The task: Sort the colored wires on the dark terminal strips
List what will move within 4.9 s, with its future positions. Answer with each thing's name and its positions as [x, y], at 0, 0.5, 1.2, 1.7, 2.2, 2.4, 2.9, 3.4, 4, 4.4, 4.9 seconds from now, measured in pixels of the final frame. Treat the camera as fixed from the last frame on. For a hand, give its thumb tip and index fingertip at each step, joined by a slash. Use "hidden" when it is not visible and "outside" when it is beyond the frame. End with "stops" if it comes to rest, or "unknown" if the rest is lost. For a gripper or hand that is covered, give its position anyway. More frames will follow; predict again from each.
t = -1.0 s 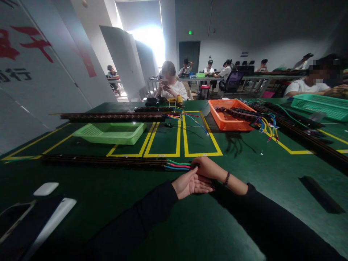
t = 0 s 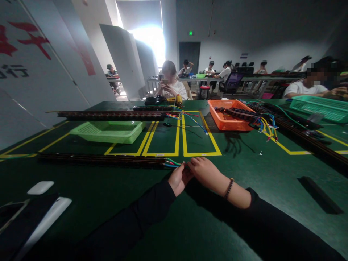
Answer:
bunch of green, red and blue wires: [176, 165] [179, 164] [186, 164] [186, 164] [185, 164] [184, 165] [185, 163] [186, 161] [188, 163] [186, 162] [185, 160]
right hand: [193, 169]/[190, 167] [198, 169]/[196, 168] [199, 155]/[198, 155] [199, 153]/[199, 153] [201, 172]/[203, 172] [199, 171]/[201, 172] [199, 164]/[204, 168] [199, 163]/[205, 165] [201, 180]/[197, 177] [202, 171]/[198, 168] [200, 171]/[196, 169]

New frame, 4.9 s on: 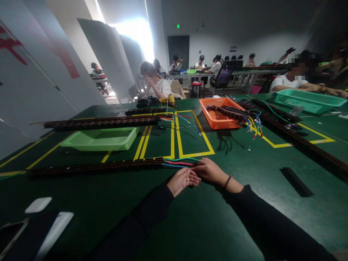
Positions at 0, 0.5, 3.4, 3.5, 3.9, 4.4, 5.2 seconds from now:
bunch of green, red and blue wires: [181, 164] [181, 164] [186, 165] [186, 165] [175, 163] [175, 164] [172, 166]
left hand: [192, 169]/[194, 175] [225, 186]/[221, 178] [69, 141]/[76, 146] [102, 147]/[106, 150] [187, 166]/[188, 174] [193, 170]/[199, 180] [183, 165]/[188, 165]
right hand: [195, 173]/[192, 171] [191, 157]/[190, 157] unknown

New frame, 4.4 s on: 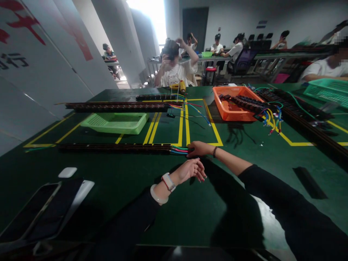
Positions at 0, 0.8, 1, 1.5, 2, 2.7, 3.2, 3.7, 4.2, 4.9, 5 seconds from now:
bunch of green, red and blue wires: [181, 152] [179, 154] [179, 155] [180, 155] [184, 156] [188, 155] [188, 155] [188, 155] [188, 153] stops
left hand: [199, 159]/[204, 169] [189, 153]/[194, 154] [189, 153]/[192, 155] [188, 154]/[191, 155] [187, 151]/[196, 154] [187, 152]/[195, 156] [188, 152]/[196, 156] [188, 152]/[198, 155] [189, 153]/[197, 156] [190, 153]/[193, 159] [190, 153]/[193, 159]
right hand: [187, 157]/[192, 154] [191, 158]/[192, 159] [191, 159]/[190, 159] [195, 160]/[195, 157] [200, 162]/[200, 161] [200, 145]/[203, 145] [202, 158]/[206, 159] [200, 161]/[204, 164] [201, 155]/[205, 162] [201, 153]/[206, 156] [202, 154]/[206, 157]

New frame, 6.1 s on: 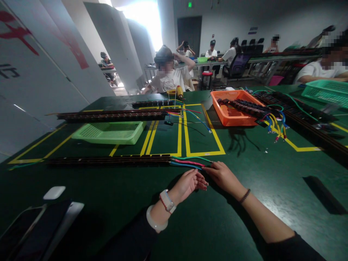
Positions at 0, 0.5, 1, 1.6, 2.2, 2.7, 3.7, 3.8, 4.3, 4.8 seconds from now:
bunch of green, red and blue wires: [190, 163] [188, 163] [184, 162] [185, 161] [185, 162] [185, 162] [183, 163] [182, 165] [179, 166] [182, 167]
left hand: [197, 170]/[202, 177] [198, 171]/[202, 177] [198, 171]/[201, 178] [200, 173]/[203, 181] [199, 173]/[202, 181] [199, 173]/[202, 179] [195, 166]/[204, 170] [193, 164]/[202, 169] [191, 165]/[195, 166] [192, 165]/[197, 168]
right hand: [208, 172]/[202, 168] [200, 167]/[199, 157] [193, 167]/[194, 162] [193, 166]/[196, 164] [195, 168]/[195, 164] [194, 167]/[197, 165] [193, 167]/[199, 167] [193, 167]/[199, 167] [195, 171]/[194, 170] [197, 168]/[199, 166]

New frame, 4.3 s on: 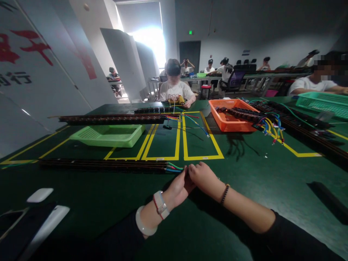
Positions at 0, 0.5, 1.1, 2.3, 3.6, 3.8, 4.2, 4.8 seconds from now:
bunch of green, red and blue wires: [176, 169] [179, 170] [182, 171] [187, 171] [187, 165] stops
left hand: [188, 167]/[193, 169] [189, 167]/[194, 170] [189, 167]/[197, 170] [189, 168]/[196, 172] [190, 169]/[196, 174] [190, 170]/[195, 174] [190, 169]/[195, 174] [193, 173]/[196, 178]
right hand: [192, 174]/[191, 174] [194, 171]/[197, 169] [196, 175]/[201, 176] [199, 159]/[200, 158] [200, 165]/[201, 167] [201, 168]/[201, 168] [206, 201]/[198, 186] [204, 175]/[200, 171]

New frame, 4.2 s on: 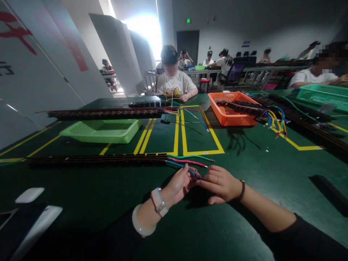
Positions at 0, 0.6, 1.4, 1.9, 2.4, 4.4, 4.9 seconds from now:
long dark terminal strip: [98, 159] [98, 159] [98, 159] [98, 159] [92, 161] [180, 12] [236, 75]
bunch of green, red and blue wires: [188, 163] [186, 161] [179, 161] [179, 161] [171, 159] [299, 162] [257, 165]
left hand: [190, 165]/[195, 170] [193, 168]/[196, 174] [195, 171]/[197, 178] [196, 171]/[198, 179] [196, 173]/[202, 180] [200, 181]/[209, 176] [199, 181]/[208, 177]
right hand: [207, 198]/[198, 182] [204, 171]/[199, 166] [191, 167]/[189, 155] [186, 167]/[188, 162] [176, 164]/[180, 160] [231, 105]/[233, 87] [236, 112]/[243, 108]

